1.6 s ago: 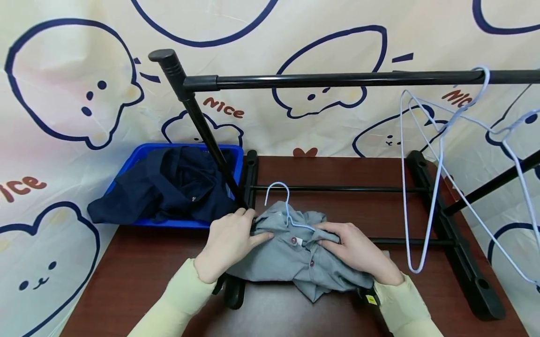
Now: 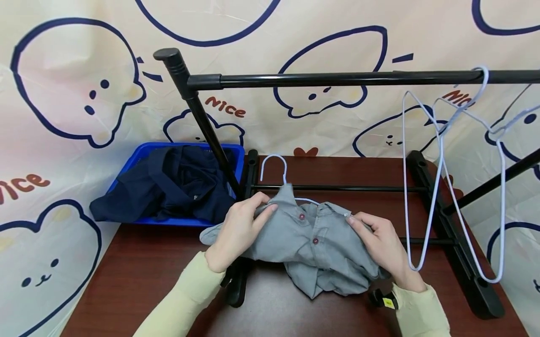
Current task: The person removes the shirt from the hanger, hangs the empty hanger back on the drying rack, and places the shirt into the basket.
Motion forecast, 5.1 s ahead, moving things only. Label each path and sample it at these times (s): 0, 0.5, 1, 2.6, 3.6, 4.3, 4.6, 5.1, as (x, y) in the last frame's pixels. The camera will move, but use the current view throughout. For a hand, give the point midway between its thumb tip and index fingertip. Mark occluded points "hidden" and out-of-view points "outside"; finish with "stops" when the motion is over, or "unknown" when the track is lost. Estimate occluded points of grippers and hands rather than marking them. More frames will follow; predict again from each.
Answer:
gray button-up shirt: (304, 240) (302, 243) (299, 239) (294, 247) stops
light blue wire hanger: (285, 208) (279, 209) (272, 204) (288, 204) (286, 207) (280, 210) (283, 212) (298, 215)
left hand: (269, 207) (273, 203) (261, 194) (279, 199) (277, 204) (268, 207) stops
right hand: (344, 222) (338, 218) (359, 214) unknown

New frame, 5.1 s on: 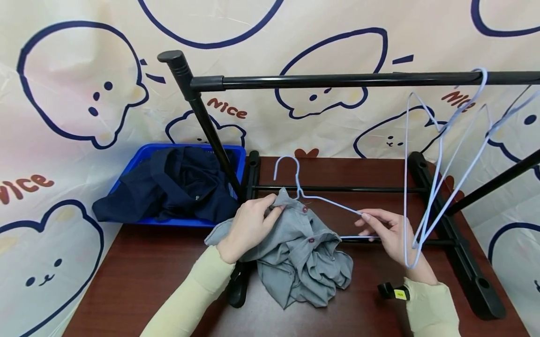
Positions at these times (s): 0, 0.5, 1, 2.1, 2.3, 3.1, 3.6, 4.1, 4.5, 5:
light blue wire hanger: (300, 215) (326, 212) (336, 221) (351, 233) (365, 233) (405, 226) (409, 228) (419, 229) (429, 225) (449, 218)
left hand: (272, 210) (267, 210) (276, 216) (285, 221) (280, 220) (283, 191) (279, 126) (294, 81) (296, 78) (297, 76)
right hand: (356, 214) (380, 215) (358, 211) (349, 205) (368, 203) (416, 202) (419, 205) (427, 206) (440, 202) (472, 195)

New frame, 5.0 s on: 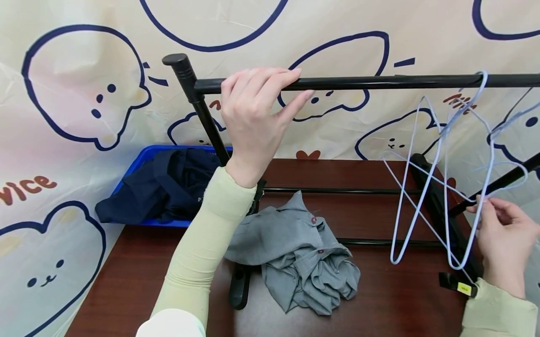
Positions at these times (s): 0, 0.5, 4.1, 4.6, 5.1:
light blue wire hanger: (451, 220) (471, 205) hidden hidden (515, 160)
right hand: (475, 198) (502, 185) unknown

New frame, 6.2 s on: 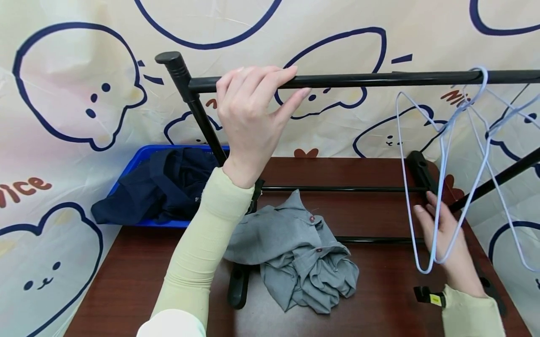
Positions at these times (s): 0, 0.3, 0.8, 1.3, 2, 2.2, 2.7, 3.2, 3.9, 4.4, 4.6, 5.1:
gray button-up shirt: (295, 253) (295, 253) (295, 253) (295, 253) (288, 258) (287, 258) (285, 255) (283, 248) (199, 222) (164, 178) (174, 185) (173, 182)
left hand: (297, 76) (297, 77) (296, 81) (304, 186) (284, 240) (280, 244) (272, 241) (261, 228) (167, 191) (125, 146) (152, 159) (146, 156)
right hand: (420, 199) (385, 200) (337, 218) (320, 246) (297, 265) (293, 266) (300, 256) (295, 241) (217, 204) (171, 172) (179, 177) (180, 189)

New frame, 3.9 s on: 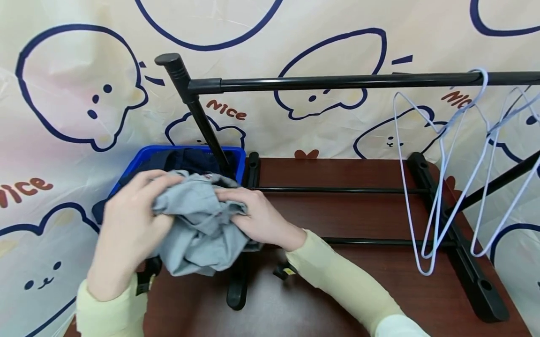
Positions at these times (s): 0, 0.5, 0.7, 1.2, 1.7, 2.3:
gray button-up shirt: (198, 223) (164, 179) (174, 186) (173, 182) (179, 185) (185, 186)
left hand: (167, 191) (126, 147) (152, 159) (147, 157) (164, 169) (177, 178)
right hand: (216, 205) (171, 173) (179, 177) (180, 189) (182, 193) (190, 199)

